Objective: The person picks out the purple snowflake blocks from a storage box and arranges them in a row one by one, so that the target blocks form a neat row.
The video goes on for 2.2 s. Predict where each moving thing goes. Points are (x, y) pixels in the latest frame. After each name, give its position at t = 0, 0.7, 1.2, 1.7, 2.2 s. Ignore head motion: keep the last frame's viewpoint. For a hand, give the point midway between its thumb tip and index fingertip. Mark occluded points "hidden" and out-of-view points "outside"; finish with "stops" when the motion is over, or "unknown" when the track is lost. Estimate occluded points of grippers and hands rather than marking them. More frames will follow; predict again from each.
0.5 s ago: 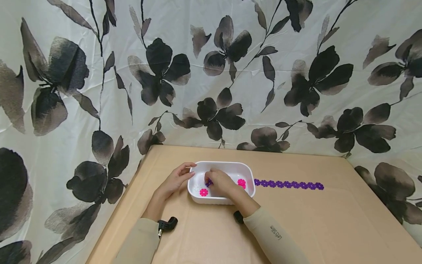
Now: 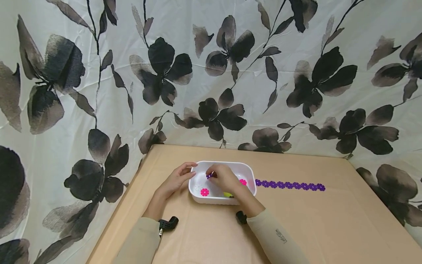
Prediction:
purple snowflake block: (211, 175) (250, 159) (282, 157) (312, 167) (328, 182)
right hand: (206, 178) (249, 159) (283, 156) (313, 166) (328, 181)

